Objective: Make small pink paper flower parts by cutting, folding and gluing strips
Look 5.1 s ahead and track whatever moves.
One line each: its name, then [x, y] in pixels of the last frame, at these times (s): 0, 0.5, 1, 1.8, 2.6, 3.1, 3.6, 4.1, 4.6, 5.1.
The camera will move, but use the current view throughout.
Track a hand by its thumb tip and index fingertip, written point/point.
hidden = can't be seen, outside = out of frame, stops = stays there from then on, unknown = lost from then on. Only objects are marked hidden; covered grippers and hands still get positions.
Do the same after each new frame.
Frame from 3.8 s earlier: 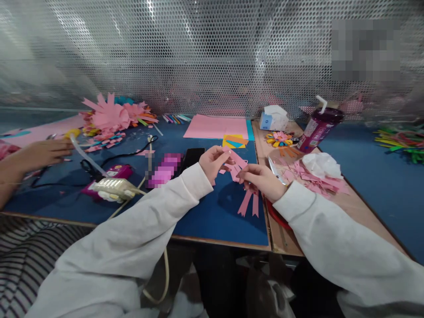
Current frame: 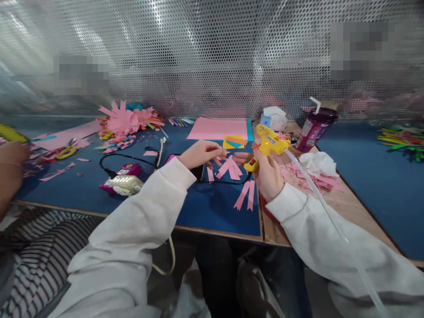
yellow hot glue gun: [268, 143] [255, 158] [252, 160] [238, 168] stops
short pink paper strip: [211, 174] [211, 176] [213, 170] [211, 159] stops
left hand: [227, 153]/[225, 160] [212, 178]/[207, 169] [215, 167]/[211, 156] [213, 155]/[209, 151] [215, 156]/[211, 156] [215, 156]/[211, 156] [215, 156]/[211, 156] [214, 156]/[211, 155] stops
right hand: [254, 151]/[244, 152] [247, 169]/[239, 165] [243, 167]/[241, 171] [231, 176]/[232, 185] [231, 180]/[235, 189] [231, 180]/[235, 189] [231, 180]/[238, 190] [232, 179]/[239, 190] [233, 179]/[238, 189] [233, 178]/[235, 186]

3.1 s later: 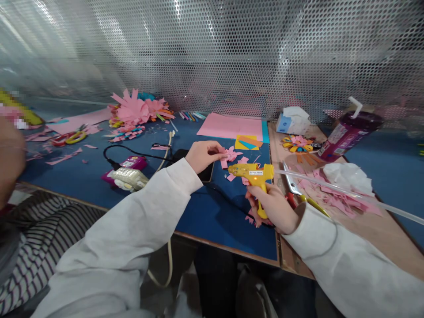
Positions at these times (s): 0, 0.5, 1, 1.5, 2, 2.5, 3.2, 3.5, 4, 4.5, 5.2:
yellow hot glue gun: [255, 175] [255, 175] [256, 174] [257, 174] [258, 173] [258, 173] [259, 172] [259, 172] [258, 172] [265, 168] [269, 158]
short pink paper strip: [223, 162] [223, 162] [223, 161] [223, 160] [223, 159] [223, 158] [222, 156] [221, 156] [221, 155] [221, 155] [236, 173]
left hand: [229, 156]/[224, 156] [228, 156]/[224, 155] [227, 156]/[224, 154] [227, 154]/[223, 153] [226, 153]/[222, 152] [225, 153]/[221, 151] [224, 151]/[220, 150] [224, 151]/[220, 150] [224, 151]/[219, 150] [223, 150]/[219, 149] [241, 166]/[234, 169]
right hand: [245, 187]/[250, 197] [246, 187]/[253, 199] [247, 186]/[254, 199] [248, 186]/[252, 198] [248, 184]/[249, 193] [248, 184]/[249, 192] [249, 183]/[248, 189] [249, 181]/[247, 189] [249, 180]/[247, 187] [253, 177]/[253, 187] [264, 164]/[255, 169]

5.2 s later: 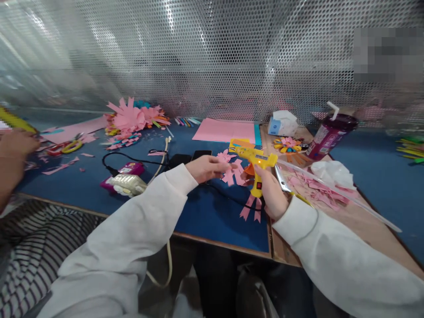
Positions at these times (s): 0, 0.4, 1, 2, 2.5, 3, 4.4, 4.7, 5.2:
yellow hot glue gun: [257, 159] [256, 153] [240, 152] hidden hidden [130, 150] stops
short pink paper strip: [229, 174] [251, 185] [247, 180] [261, 157] [262, 156] [266, 154] [255, 161] [255, 162] [258, 163]
left hand: [233, 167]/[227, 170] [252, 178]/[249, 179] [249, 173]/[245, 174] unknown
right hand: [254, 165]/[247, 170] [254, 159]/[243, 156] [248, 158]/[247, 170] [260, 162]/[263, 165] [262, 160]/[263, 162] [266, 155]/[266, 162] [259, 168]/[256, 169] [257, 167]/[256, 167] [260, 164]/[260, 166]

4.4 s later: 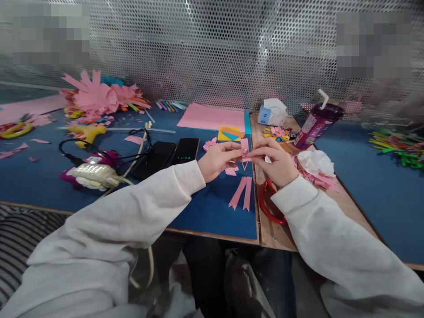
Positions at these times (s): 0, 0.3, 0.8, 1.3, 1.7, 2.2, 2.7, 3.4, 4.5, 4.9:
short pink paper strip: [244, 149] [244, 150] [248, 151] [248, 152] [249, 152] [249, 152] [249, 151] [251, 154] stops
left hand: [246, 152]/[244, 152] [247, 152]/[246, 147] [246, 152]/[249, 147] [250, 155]/[251, 149] [251, 156]/[251, 149] [251, 157]/[251, 150] [251, 156]/[252, 150] [253, 158]/[254, 152] stops
right hand: [248, 157]/[246, 158] [247, 156]/[245, 156] [249, 153]/[250, 155] [250, 153]/[250, 154] [250, 152]/[250, 154] [249, 152]/[250, 155] [250, 152]/[251, 153] [252, 153]/[257, 150] [252, 154]/[257, 154] [252, 155]/[257, 155]

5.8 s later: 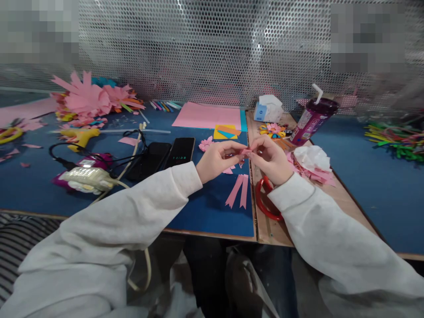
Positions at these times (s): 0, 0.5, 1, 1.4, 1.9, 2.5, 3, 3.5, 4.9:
short pink paper strip: [246, 153] [245, 154] [244, 155] [244, 155] [245, 155] [246, 156] [246, 156] [247, 156] [268, 209]
left hand: [248, 158]/[248, 151] [249, 159]/[250, 152] [246, 160]/[249, 154] [246, 160]/[249, 155] [248, 161]/[249, 155] [247, 160]/[248, 155] [247, 160]/[249, 155] [247, 160]/[249, 155] [259, 206]/[276, 209]
right hand: [247, 153]/[252, 152] [245, 154]/[251, 154] [245, 157]/[249, 154] [244, 157]/[250, 155] [244, 157]/[250, 155] [245, 157]/[250, 155] [245, 157]/[251, 156] [246, 157]/[251, 156] [252, 144]/[251, 146]

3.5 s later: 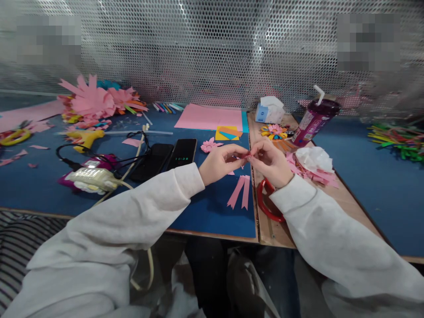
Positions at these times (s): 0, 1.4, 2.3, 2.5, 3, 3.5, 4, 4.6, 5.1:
short pink paper strip: [248, 157] [270, 210] [273, 236] [273, 234] [273, 232] [273, 233] [271, 227] [270, 227] [269, 222]
left hand: [249, 162]/[251, 157] [261, 207]/[278, 210] [264, 232]/[286, 256] [264, 229]/[284, 253] [263, 227]/[278, 248] [262, 225]/[262, 232] [262, 224]/[272, 231] [262, 223]/[275, 228] [257, 222]/[271, 223]
right hand: [247, 158]/[253, 157] [253, 145]/[252, 147] [248, 151]/[247, 151] [248, 151]/[246, 151] [248, 152]/[246, 152] [248, 152]/[245, 152] [247, 152]/[244, 153] [246, 152]/[244, 154] [251, 149]/[250, 150]

